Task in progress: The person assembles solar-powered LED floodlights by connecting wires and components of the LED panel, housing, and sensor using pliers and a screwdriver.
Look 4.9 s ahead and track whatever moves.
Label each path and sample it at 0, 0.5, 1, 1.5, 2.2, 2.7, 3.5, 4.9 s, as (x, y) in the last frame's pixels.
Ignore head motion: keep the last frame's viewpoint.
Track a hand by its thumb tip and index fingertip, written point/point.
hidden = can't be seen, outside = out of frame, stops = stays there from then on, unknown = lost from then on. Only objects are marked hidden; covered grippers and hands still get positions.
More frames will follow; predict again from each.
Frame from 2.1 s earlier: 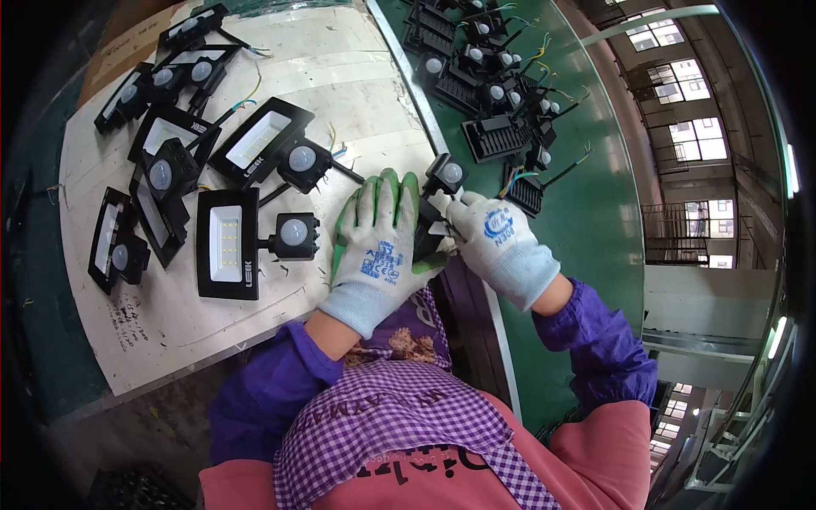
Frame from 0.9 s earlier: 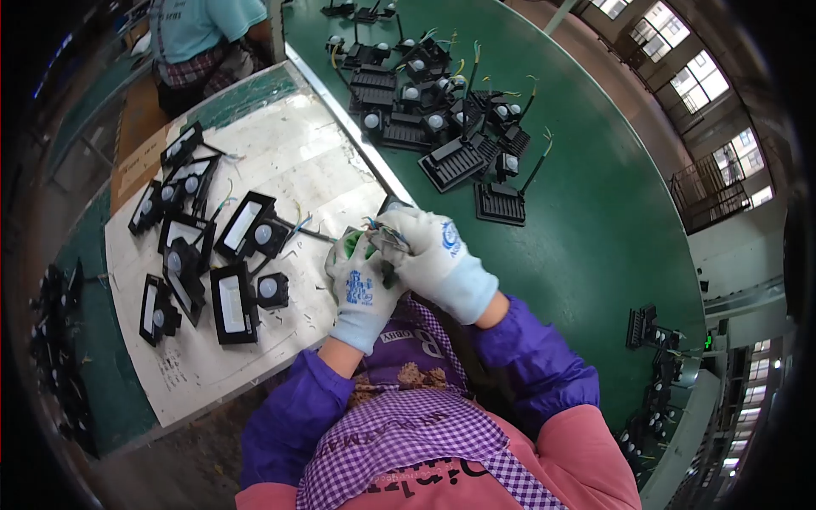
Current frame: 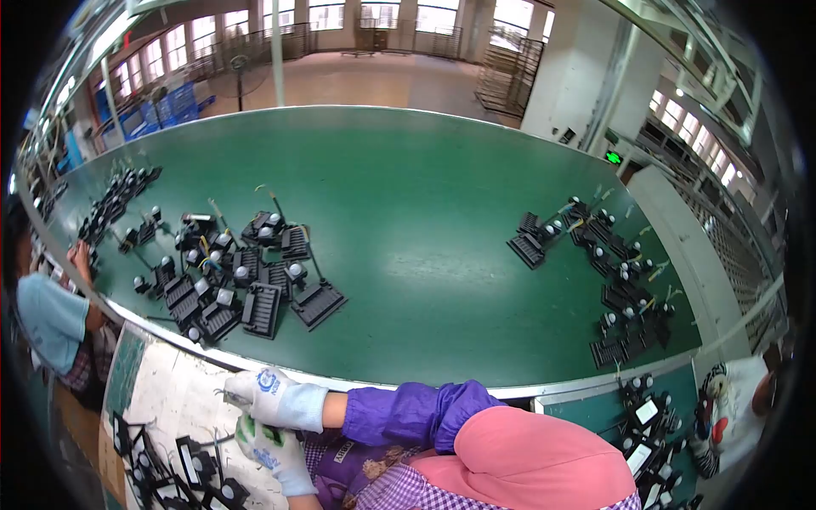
black LED floodlight with motion sensor: hidden hidden hidden (254, 422) (241, 416) (233, 388) (257, 384) (278, 244)
small metal scraper blade: (231, 397) (236, 384) (241, 371) (247, 357) (248, 351) (244, 345) (278, 293) (186, 386)
left hand: (277, 424)/(253, 412) (253, 411)/(237, 405) (260, 405)/(247, 397) (286, 407)/(269, 389) (272, 398)/(265, 385) (269, 389)/(263, 383) (270, 395)/(235, 379) (289, 448)/(269, 436)
right hand: (241, 402)/(238, 396) (241, 401)/(250, 397) (229, 386)/(243, 393) (241, 377)/(246, 386) (242, 367)/(253, 384) (234, 358)/(243, 372) (267, 311)/(265, 320) (197, 393)/(191, 386)

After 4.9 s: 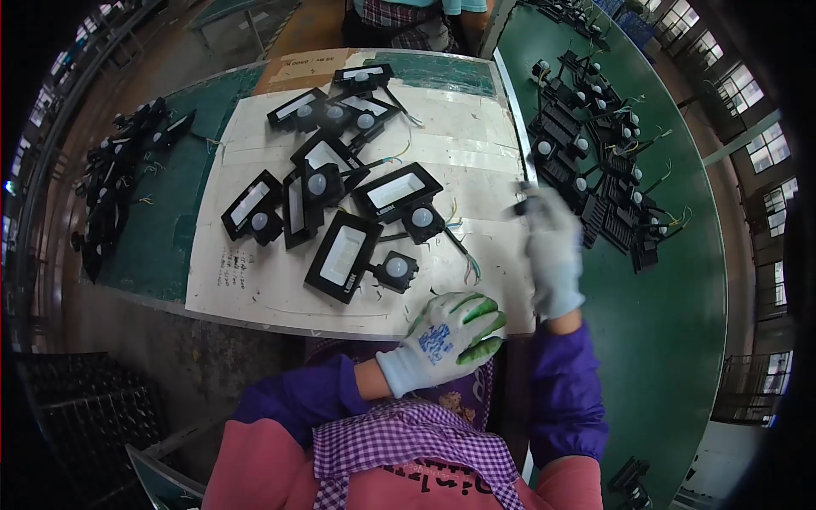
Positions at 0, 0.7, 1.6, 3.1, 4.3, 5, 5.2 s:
black LED floodlight with motion sensor: (403, 198) (466, 262) (463, 295) (478, 303) (493, 362) (497, 357) (490, 350)
small metal scraper blade: (523, 190) hidden (515, 332) (543, 330) (517, 340) (516, 345) (504, 341)
left hand: (491, 346)/(501, 319) (451, 295)/(467, 277) (471, 340)/(482, 303) (496, 333)/(497, 305) (509, 374)/(505, 361) (509, 373)/(511, 362) (501, 373)/(505, 349)
right hand: (522, 209)/(521, 195) (450, 333)/(461, 305) (522, 339)/(512, 354) (552, 339)/(550, 334) (526, 341)/(531, 337) (523, 357)/(527, 344) (504, 360)/(513, 344)

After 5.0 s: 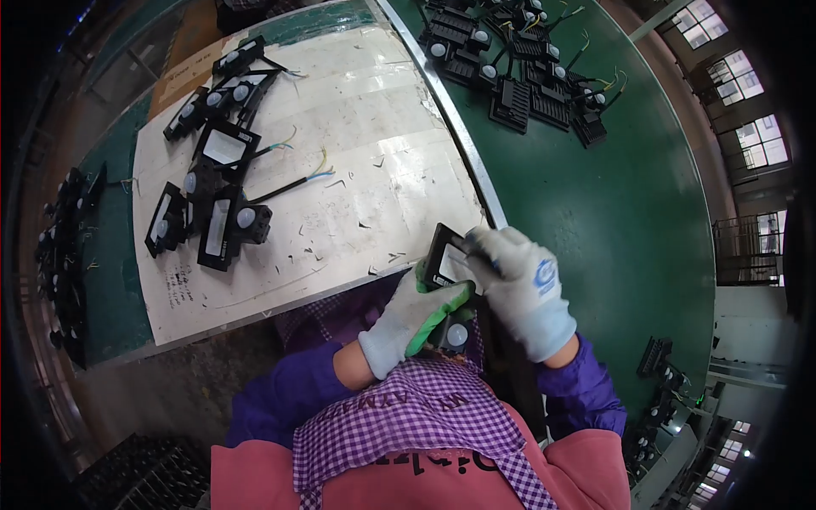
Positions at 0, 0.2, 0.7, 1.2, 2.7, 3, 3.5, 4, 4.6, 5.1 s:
black LED floodlight with motion sensor: (454, 270) (448, 267) (445, 265) (441, 267) (445, 290) (449, 294) (440, 285) (442, 308) (445, 305) (450, 299)
small metal scraper blade: (464, 249) (450, 249) (447, 249) (444, 242) (426, 249) (409, 265) (477, 209) (483, 208) (493, 209) (489, 203)
left hand: (469, 282)/(470, 270) (466, 287)/(462, 260) (465, 286)/(463, 259) (464, 281)/(460, 256) (447, 282)/(450, 285) (447, 284)/(450, 289) (449, 292)/(449, 282) (448, 320)/(447, 290) (453, 312)/(454, 301) (461, 310)/(451, 279)
right hand: (477, 260)/(476, 244) (458, 270)/(461, 249) (448, 267)/(458, 253) (444, 259)/(453, 248) (432, 249)/(425, 222) (419, 258)/(416, 231) (458, 238)/(448, 226) (462, 247)/(448, 242) (464, 239)/(450, 230) (460, 240)/(449, 231)

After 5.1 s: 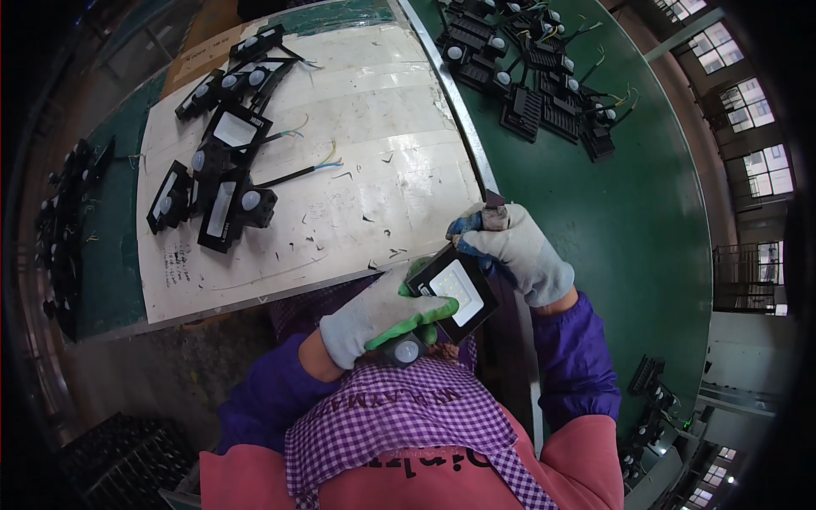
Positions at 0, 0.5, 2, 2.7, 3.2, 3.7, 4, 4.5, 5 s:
black LED floodlight with motion sensor: (449, 298) (432, 265) (425, 257) (430, 250) (440, 216) (450, 203) (448, 202) (435, 219) (437, 219)
small metal scraper blade: (495, 205) (450, 237) hidden hidden (508, 149) (491, 175) (481, 189) (468, 208) (439, 216)
left hand: (459, 309)/(450, 279) (446, 273)/(448, 268) (440, 261)/(438, 240) (383, 214)/(431, 228) (417, 258)/(390, 200) (463, 233)/(431, 154) (461, 230)/(427, 154) (440, 258)/(417, 172) (442, 256)/(416, 170)
right hand: (464, 239)/(453, 230) (457, 240)/(454, 224) (423, 250)/(424, 231) (461, 315)/(472, 274) (480, 190)/(468, 183) (464, 175)/(474, 168) (509, 171)/(502, 168) (481, 210)/(482, 203) (460, 213)/(449, 197)

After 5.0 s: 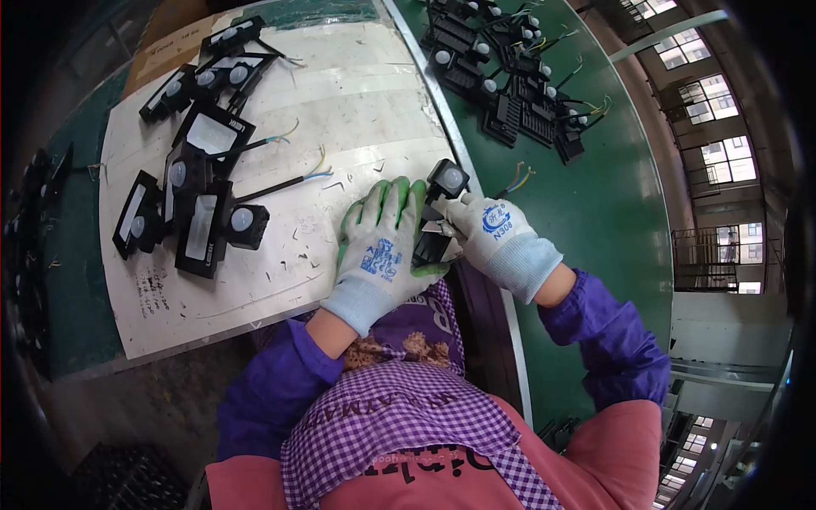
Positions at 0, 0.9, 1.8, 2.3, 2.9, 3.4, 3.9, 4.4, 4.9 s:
black LED floodlight with motion sensor: (433, 229) (390, 209) (389, 228) (395, 236) (500, 117) (550, 170) stops
black LED floodlight with motion sensor: (210, 227) (210, 227) (210, 227) (210, 227) (210, 227) (250, 246) (394, 286) (401, 280) (413, 290)
small metal scraper blade: (436, 227) (549, 169) (558, 168) (566, 160) hidden hidden (443, 277) (421, 266) (418, 253)
left hand: (440, 266)/(415, 182) (494, 195)/(492, 183) (499, 232)/(508, 191) (498, 237)/(501, 195) (358, 257)/(367, 233) (239, 278)/(267, 245) (402, 299)/(404, 298) (415, 296)/(409, 284) (422, 303)/(415, 287)
right hand: (458, 224)/(445, 207) (524, 167)/(502, 179) (536, 178)/(539, 198) (540, 167)/(538, 182) (501, 96)/(494, 80) (285, 302)/(281, 241) (454, 270)/(447, 237) (437, 269)/(437, 272) (425, 251)/(431, 254)

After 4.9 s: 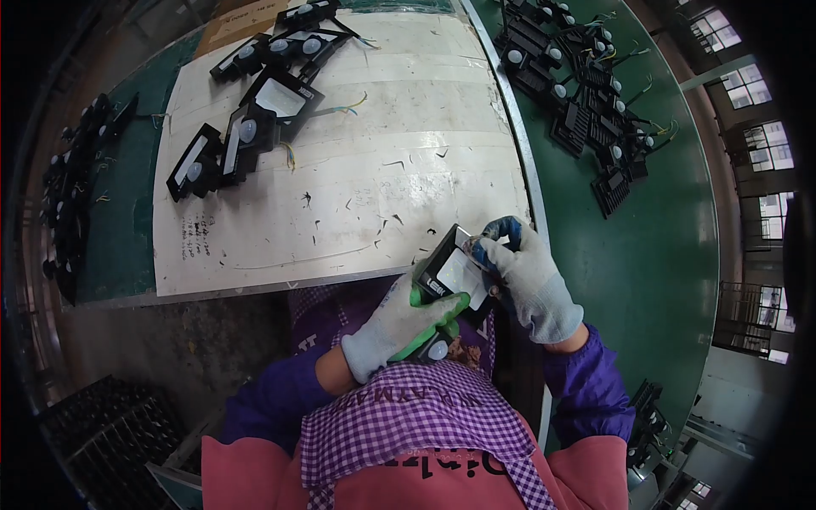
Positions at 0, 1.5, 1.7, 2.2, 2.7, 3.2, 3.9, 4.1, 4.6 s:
black LED floodlight with motion sensor: (456, 280) (457, 333) (462, 328) (468, 299) (470, 309) (481, 320) (466, 215) (465, 202) (485, 201)
small metal scraper blade: (468, 242) (461, 291) (460, 288) (532, 230) (545, 228) hidden hidden hidden hidden
left hand: (463, 294)/(459, 277) (462, 337)/(455, 338) (470, 331)/(464, 327) (478, 314)/(474, 299) (481, 324)/(476, 312) (480, 330)/(472, 324) (454, 264)/(465, 195) (446, 222)/(436, 210) (490, 239)/(477, 140)
right hand: (476, 241)/(482, 246) (475, 290)/(485, 281) (472, 293)/(479, 276) (513, 248)/(499, 238) (512, 257)/(507, 248) (481, 271)/(475, 263) (439, 309)/(459, 229) (498, 197)/(488, 174) (524, 151)/(519, 152)

